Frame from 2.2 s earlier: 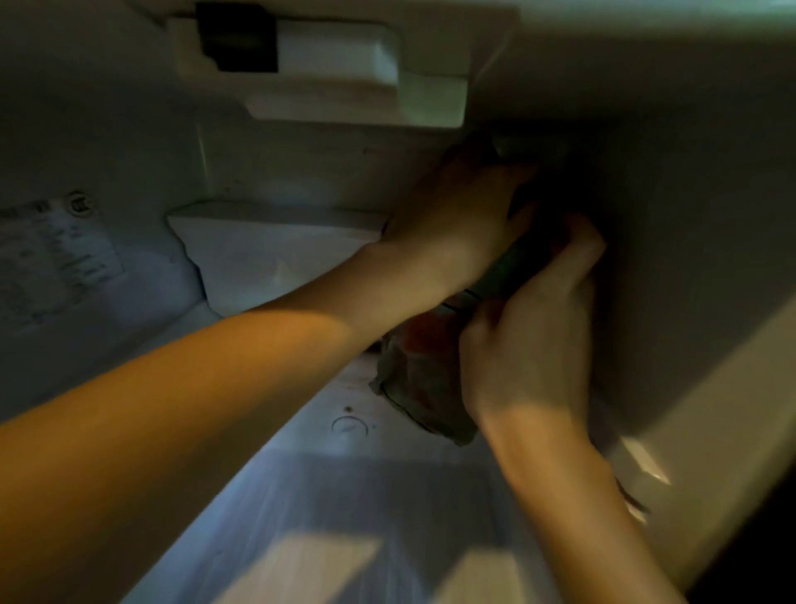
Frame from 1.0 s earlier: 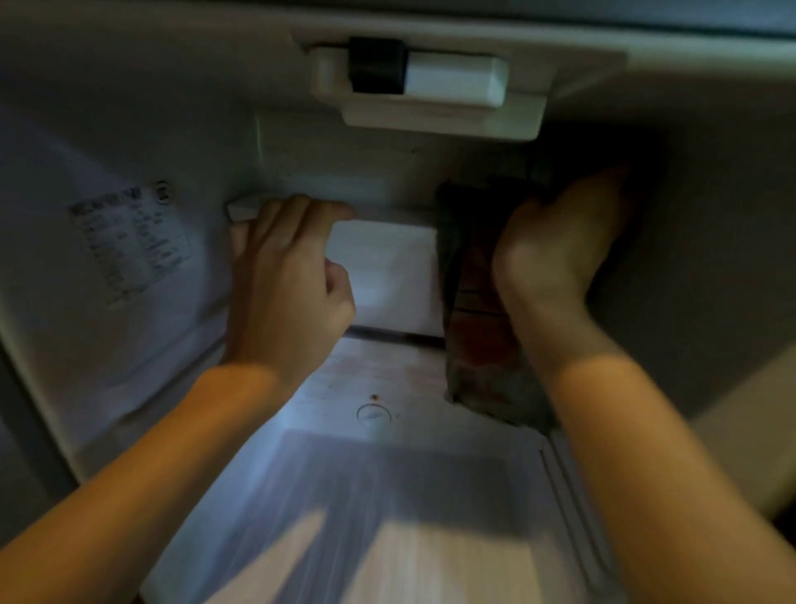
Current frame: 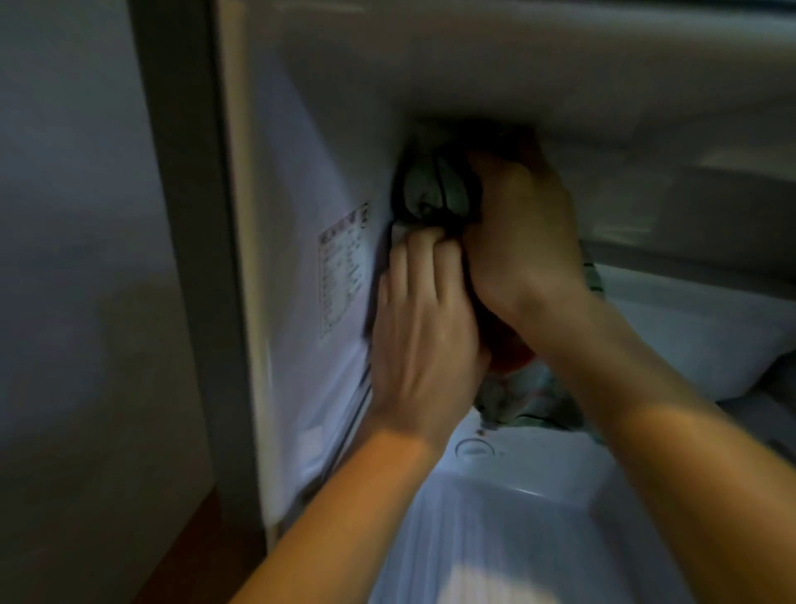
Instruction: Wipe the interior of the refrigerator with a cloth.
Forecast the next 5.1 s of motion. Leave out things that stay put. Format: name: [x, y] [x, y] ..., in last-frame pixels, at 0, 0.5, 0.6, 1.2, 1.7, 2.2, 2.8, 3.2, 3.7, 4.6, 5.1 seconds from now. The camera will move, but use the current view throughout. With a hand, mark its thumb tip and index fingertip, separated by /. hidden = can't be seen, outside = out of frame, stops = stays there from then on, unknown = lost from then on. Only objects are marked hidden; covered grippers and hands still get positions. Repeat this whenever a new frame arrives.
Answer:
green patterned cloth: [491, 280] [495, 293] [498, 298] [577, 336] [511, 310] [512, 317] [568, 327] [470, 292] [646, 342] [704, 350] [732, 415]
left hand: [452, 313]/[454, 258] [434, 317]/[448, 266] [426, 316]/[443, 258] [417, 319]/[432, 271] [434, 353]/[432, 311] [431, 359]/[430, 285] [432, 317]/[432, 319] [415, 352]/[406, 310] [455, 356]/[490, 328] unknown
right hand: [482, 199]/[460, 150] [425, 192]/[441, 151] [440, 213]/[453, 168] [521, 216]/[543, 195] [439, 177]/[413, 137] [439, 206]/[424, 198] [528, 240]/[560, 177] [423, 205]/[399, 159] [685, 251]/[696, 188] [693, 263]/[754, 208] [752, 254]/[733, 202]

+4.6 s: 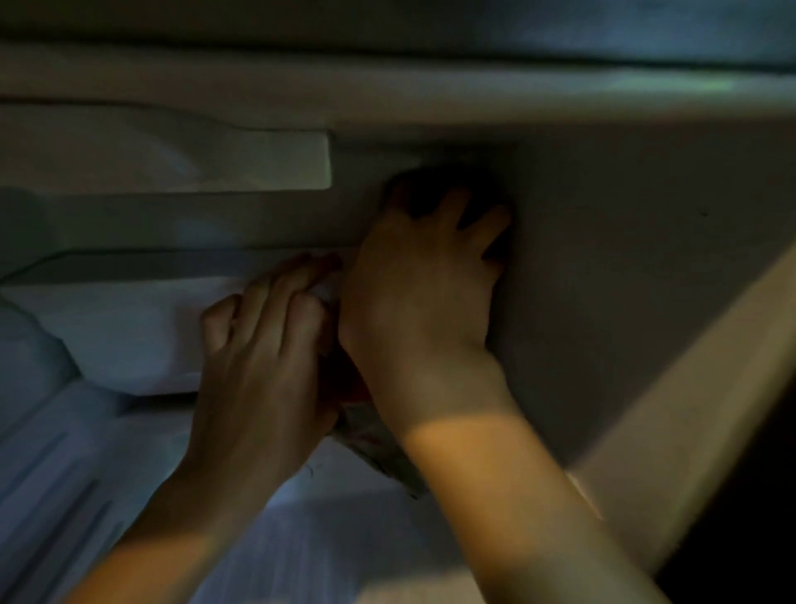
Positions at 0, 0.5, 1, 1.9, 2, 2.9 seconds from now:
green patterned cloth: [404, 324] [400, 389] [395, 399] [378, 476] [380, 469] [233, 478]
right hand: [366, 246]/[408, 183] [368, 235]/[356, 185] [371, 427]/[417, 336] [381, 470]/[433, 428] [386, 460]/[437, 431] [229, 493]/[208, 446]

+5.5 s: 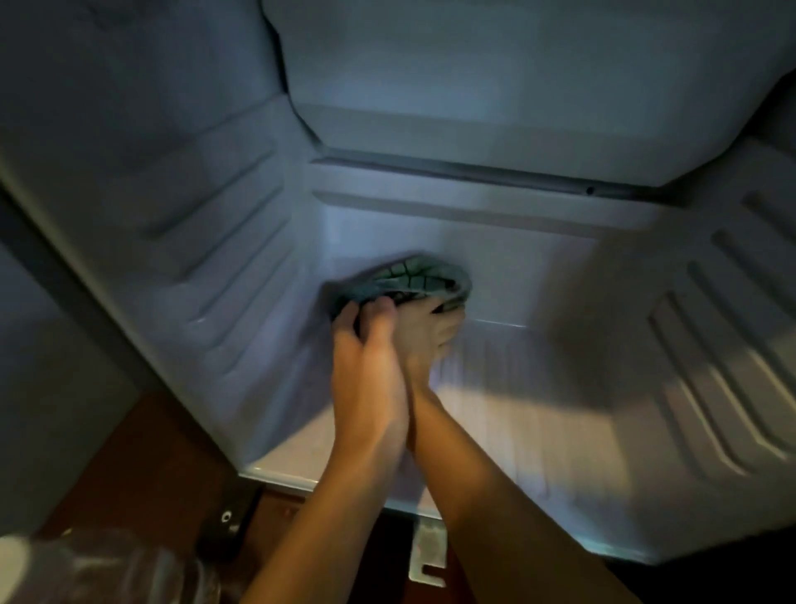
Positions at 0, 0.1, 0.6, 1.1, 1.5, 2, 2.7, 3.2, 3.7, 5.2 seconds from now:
green patterned cloth: [400, 289] [358, 279] [414, 272] [529, 304] [368, 298] [366, 341] [417, 437] [383, 328] [417, 389] [405, 348]
left hand: [392, 291]/[375, 287] [351, 295]/[346, 299] [410, 319]/[407, 285] [506, 306]/[526, 290] [338, 376]/[314, 333] [314, 394]/[310, 360] [344, 437]/[364, 411] [337, 335]/[323, 315] [358, 459]/[372, 425] [347, 575]/[367, 526]
right hand: [398, 297]/[445, 293] [345, 301]/[388, 251] [412, 301]/[417, 243] [497, 312]/[502, 322] [322, 337]/[402, 299] [336, 357]/[343, 347] [367, 507]/[335, 445] [346, 330]/[344, 311] [364, 409]/[360, 363] [377, 366]/[387, 314]

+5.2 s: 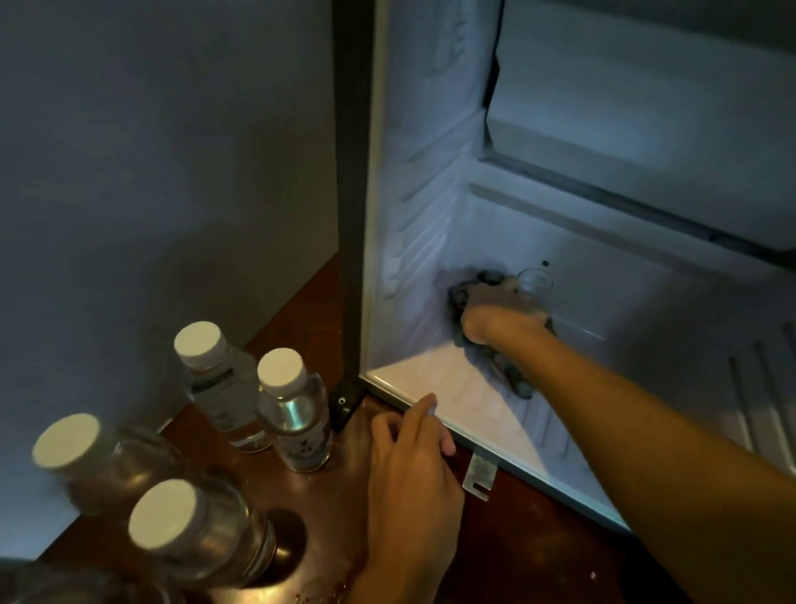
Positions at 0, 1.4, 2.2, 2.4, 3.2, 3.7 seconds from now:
green patterned cloth: [495, 326] [610, 325] [530, 282] [509, 288] [637, 446] [702, 361]
left hand: [430, 461]/[452, 435] [584, 320]/[597, 303] [507, 288]/[514, 276] [498, 289]/[504, 268] [657, 450]/[625, 399] [699, 364]/[649, 330]
right hand: [469, 333]/[486, 295] [592, 354]/[595, 325] [523, 319]/[513, 281] [491, 310]/[492, 284] [621, 484]/[599, 436] [750, 566]/[735, 496]

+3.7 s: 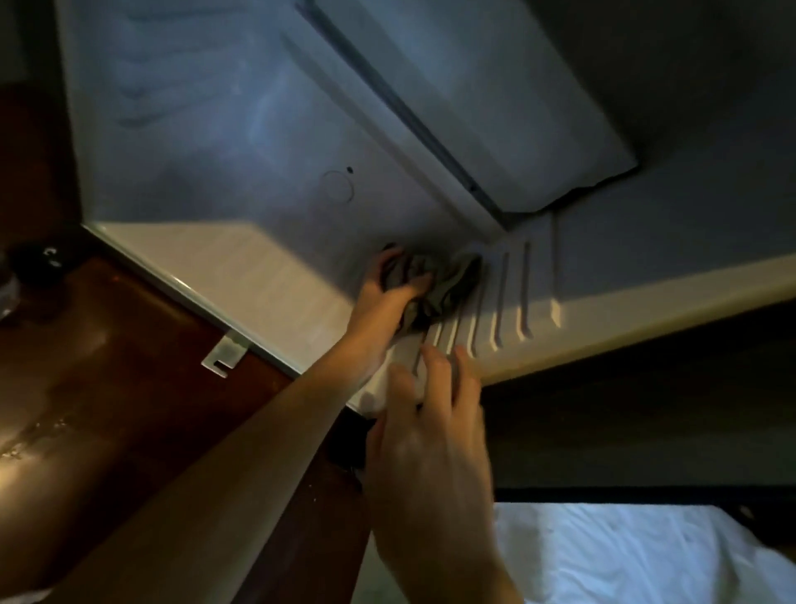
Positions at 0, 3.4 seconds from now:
green patterned cloth: [433, 284] [440, 249]
left hand: [429, 285]/[408, 253] [447, 248]/[447, 212]
right hand: [394, 417]/[405, 373] [440, 432]/[453, 449]

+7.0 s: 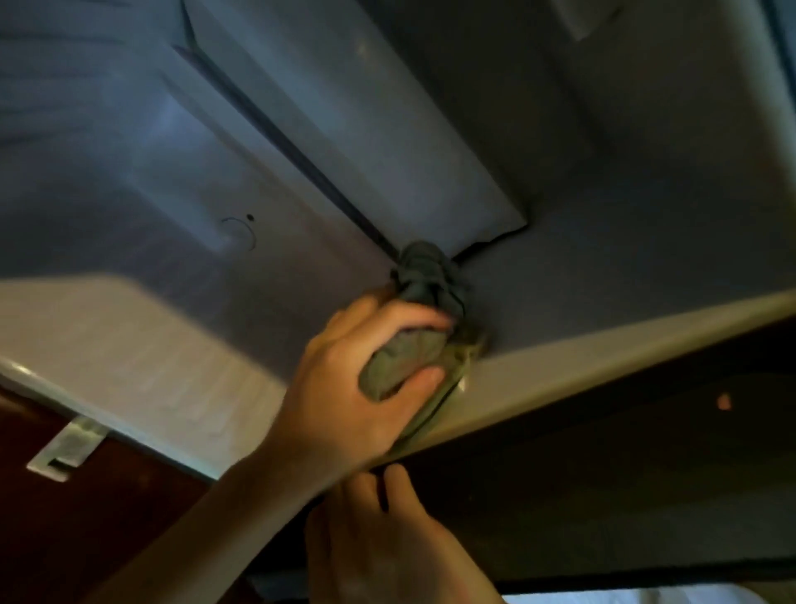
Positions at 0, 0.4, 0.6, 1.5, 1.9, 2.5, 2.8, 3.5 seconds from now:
green patterned cloth: [423, 334] [464, 290] [512, 385] [346, 328] [326, 419] [311, 392] [203, 248] [390, 297]
left hand: [446, 361]/[453, 317] [499, 273]/[499, 246] [543, 392]/[553, 347] [351, 295]/[354, 295] [341, 412]/[341, 396] [326, 354]/[327, 339] [218, 228]/[176, 187] [361, 325]/[396, 309]

